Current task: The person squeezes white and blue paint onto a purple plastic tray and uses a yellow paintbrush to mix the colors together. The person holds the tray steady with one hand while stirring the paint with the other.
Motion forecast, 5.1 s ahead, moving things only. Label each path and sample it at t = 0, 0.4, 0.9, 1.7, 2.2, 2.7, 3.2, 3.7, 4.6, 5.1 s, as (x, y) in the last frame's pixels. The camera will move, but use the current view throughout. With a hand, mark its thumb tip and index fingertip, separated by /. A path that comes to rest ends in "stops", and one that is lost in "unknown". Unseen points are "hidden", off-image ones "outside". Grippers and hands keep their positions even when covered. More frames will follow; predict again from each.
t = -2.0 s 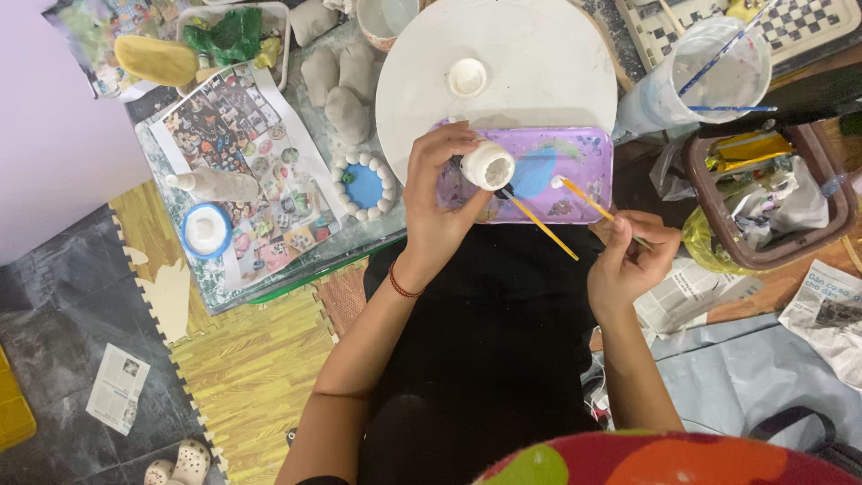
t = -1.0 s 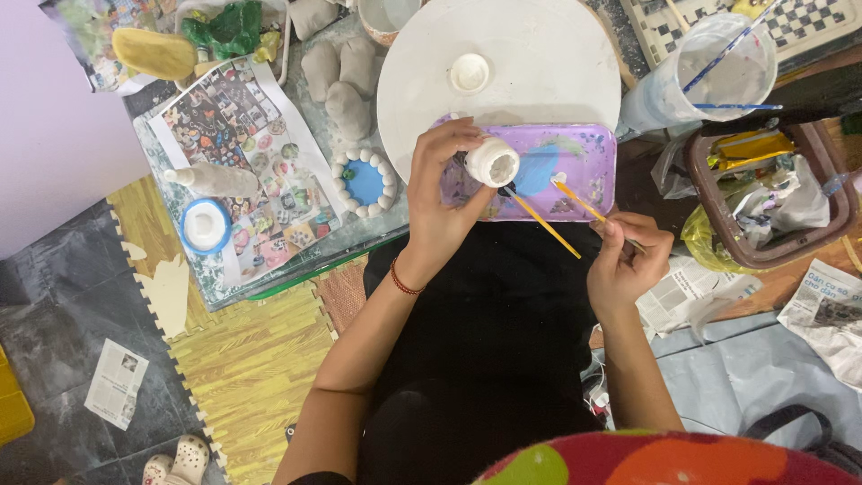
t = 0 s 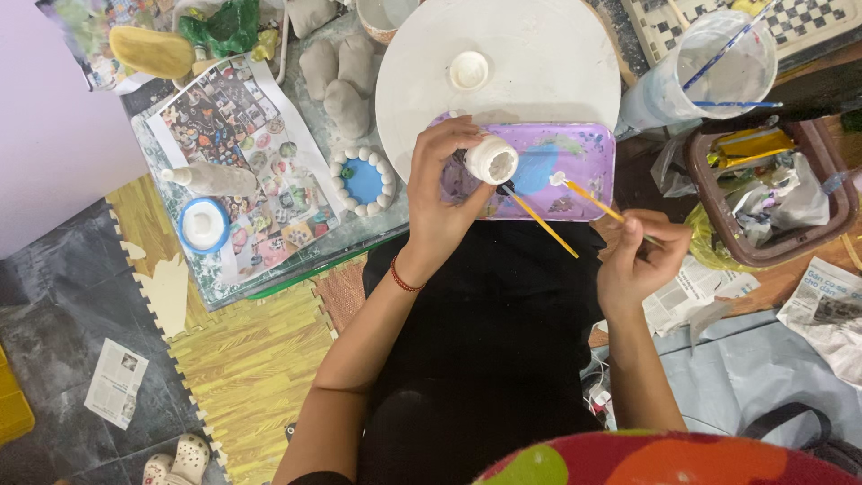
small white paint jar: (489, 160) (488, 160) (487, 160) (488, 159) (484, 160) (483, 161) (474, 162) (378, 137) (334, 170) (310, 215)
white jar lid: (469, 70) (469, 70) (469, 70) (469, 70) (469, 70) (469, 70) (469, 70) (469, 70) (423, 131) (412, 160)
curved yellow paint tool: (607, 210) (612, 202) (613, 201) (614, 200) (622, 181) (621, 183) (620, 183) (602, 180) stops
left hand: (499, 178)/(476, 141) (499, 177)/(475, 140) (499, 176)/(473, 140) (499, 175)/(474, 139) (495, 176)/(472, 140) (496, 176)/(473, 140) (490, 175)/(464, 140) (425, 151)/(385, 112) (431, 171)/(405, 119) (411, 153)/(440, 154)
right hand: (633, 217)/(644, 229) (631, 201)/(640, 212) (633, 202)/(642, 215) (639, 202)/(644, 215) (648, 192)/(645, 190) (645, 185)/(644, 191) (644, 184)/(660, 168) (580, 170)/(605, 152) (461, 156)/(426, 98) (455, 182)/(417, 127)

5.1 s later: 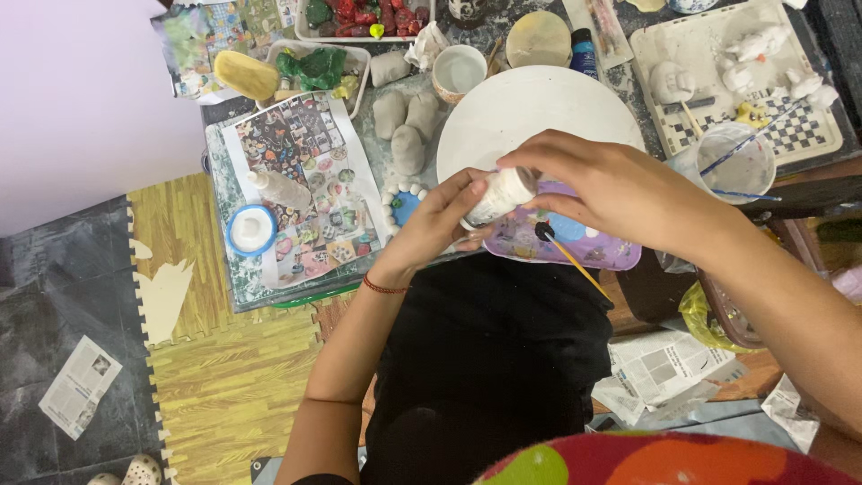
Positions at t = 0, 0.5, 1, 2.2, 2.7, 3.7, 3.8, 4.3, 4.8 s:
small white paint jar: (493, 201) (498, 197) (487, 191) outside outside outside outside hidden hidden
white jar lid: (519, 183) (525, 180) (507, 170) outside outside hidden hidden hidden hidden
blue acrylic paint tube: (583, 61) (583, 61) (583, 61) (583, 61) (583, 61) (591, 52) (589, 75) (590, 102) (562, 138)
black tube cap: (580, 36) (580, 36) (580, 36) hidden hidden hidden hidden (534, 154) (518, 194)
left hand: (483, 184)/(502, 189) (490, 190)/(504, 182) (482, 179)/(490, 182) outside (533, 3)/outside (538, 45)/(548, 12) (537, 69)/(549, 34) (563, 161)/(532, 148) (534, 197)/(523, 168)
right hand: (531, 211)/(506, 161) (520, 199)/(536, 167) (500, 187)/(515, 167) (550, 6)/outside (579, 60)/(605, 44) (582, 80)/(591, 22) (584, 98)/(594, 38) (638, 240)/(663, 220) (565, 304)/(610, 284)

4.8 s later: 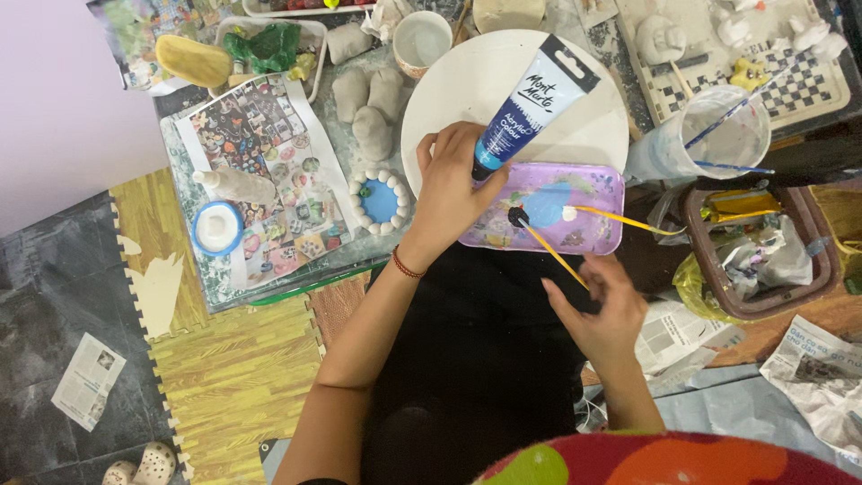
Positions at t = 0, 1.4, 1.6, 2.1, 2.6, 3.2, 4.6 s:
straight yellow paintbrush: (555, 255) (583, 249) (579, 245) (578, 240) (645, 239) (638, 239) (630, 250)
purple plastic tray: (540, 207) (560, 199) (561, 198) (562, 196) (557, 199) stops
left hand: (506, 172)/(492, 140) (512, 177)/(496, 150) (512, 178)/(495, 151) (521, 167)/(495, 148) stops
right hand: (548, 284)/(593, 261) (596, 265)/(598, 258) (590, 261)/(589, 252) (601, 254)/(591, 244) (679, 253)/(669, 251) (669, 250)/(655, 248) (652, 263)/(650, 262)

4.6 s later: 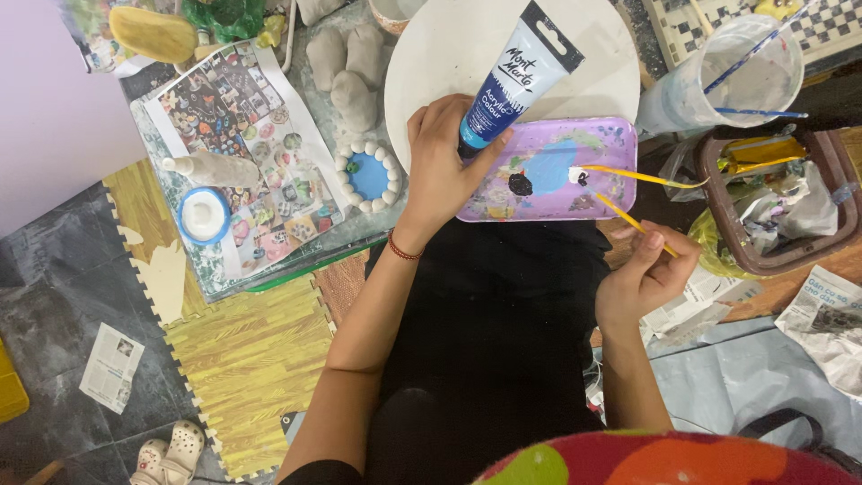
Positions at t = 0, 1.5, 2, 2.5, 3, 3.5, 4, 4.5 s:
straight yellow paintbrush: (632, 221) (632, 220) (631, 211) (631, 210) (608, 225) (565, 219) (574, 225) (574, 225)
blue acrylic paint tube: (519, 78) (520, 78) (521, 77) (521, 76) (523, 77) (521, 76) (513, 75) (665, 216)
black tube cap: (467, 151) (466, 150) (467, 148) (466, 148) (468, 147) (468, 147) (465, 154) (544, 229)
left hand: (510, 135)/(484, 115) (509, 134)/(483, 117) (507, 133)/(484, 115) (507, 133)/(484, 115) (508, 134)/(483, 114) (507, 133)/(483, 111) (501, 153)/(475, 106) (569, 251)/(557, 216)
right hand: (655, 233)/(654, 232) (668, 237)/(659, 235) (659, 226)/(655, 223) (662, 223)/(657, 222) (632, 245)/(640, 239) (581, 234)/(585, 227) (617, 262)/(677, 236) (626, 210)/(624, 197)

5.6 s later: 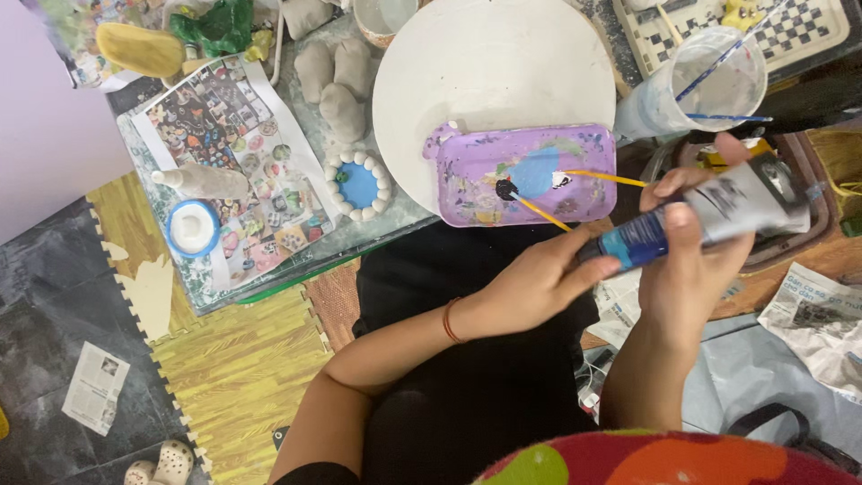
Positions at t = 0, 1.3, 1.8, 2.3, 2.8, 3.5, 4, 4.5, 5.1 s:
blue acrylic paint tube: (700, 213) (708, 256) (717, 242) (733, 236) (677, 186) (647, 159) (679, 153) (650, 162) (717, 158)
black tube cap: (590, 255) (589, 277) (595, 288) (498, 187) (499, 171) (500, 169) stops
purple plastic tray: (527, 175) (527, 175) (527, 175) (527, 175) (553, 170) (553, 163) stops
left hand: (601, 264)/(608, 243) (601, 241)/(566, 300) (596, 269)/(592, 305) (523, 203)/(509, 171) (520, 182)/(506, 153) (524, 176)/(506, 153) stops
right hand: (681, 211)/(710, 156) (805, 259)/(801, 205) (799, 232)/(746, 227) (809, 225)/(754, 230) (677, 154)/(689, 161) (643, 129)/(649, 135) (688, 119)/(692, 129) (659, 128)/(673, 133) (786, 132)/(742, 141)

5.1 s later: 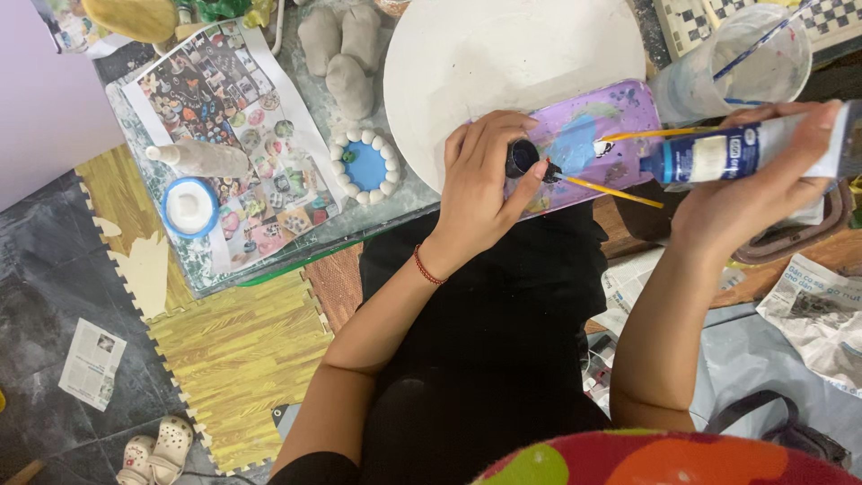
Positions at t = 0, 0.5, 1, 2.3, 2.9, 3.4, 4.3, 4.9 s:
blue acrylic paint tube: (748, 150) (758, 154) (761, 153) (744, 140) (738, 143) (734, 143) (727, 132) (748, 144)
black tube cap: (523, 156) (522, 157) (523, 157) (522, 156) (522, 155) (521, 151) (637, 125) (662, 123)
purple plastic tray: (578, 150) (578, 149) (579, 150) (577, 150) (578, 149) (576, 152) (565, 162) (565, 162)
left hand: (546, 165)/(527, 139) (545, 166)/(527, 137) (546, 167)/(528, 136) (545, 165)/(527, 137) (545, 165)/(527, 136) (549, 162)/(529, 130) (674, 176)/(661, 132) (682, 171)/(674, 136)
right hand: (826, 124)/(776, 131) (844, 138)/(780, 148) (846, 134)/(787, 136) (778, 120)/(765, 102) (805, 117)/(779, 100) (795, 115)/(776, 113) (764, 96)/(747, 112) (707, 132)/(689, 152)

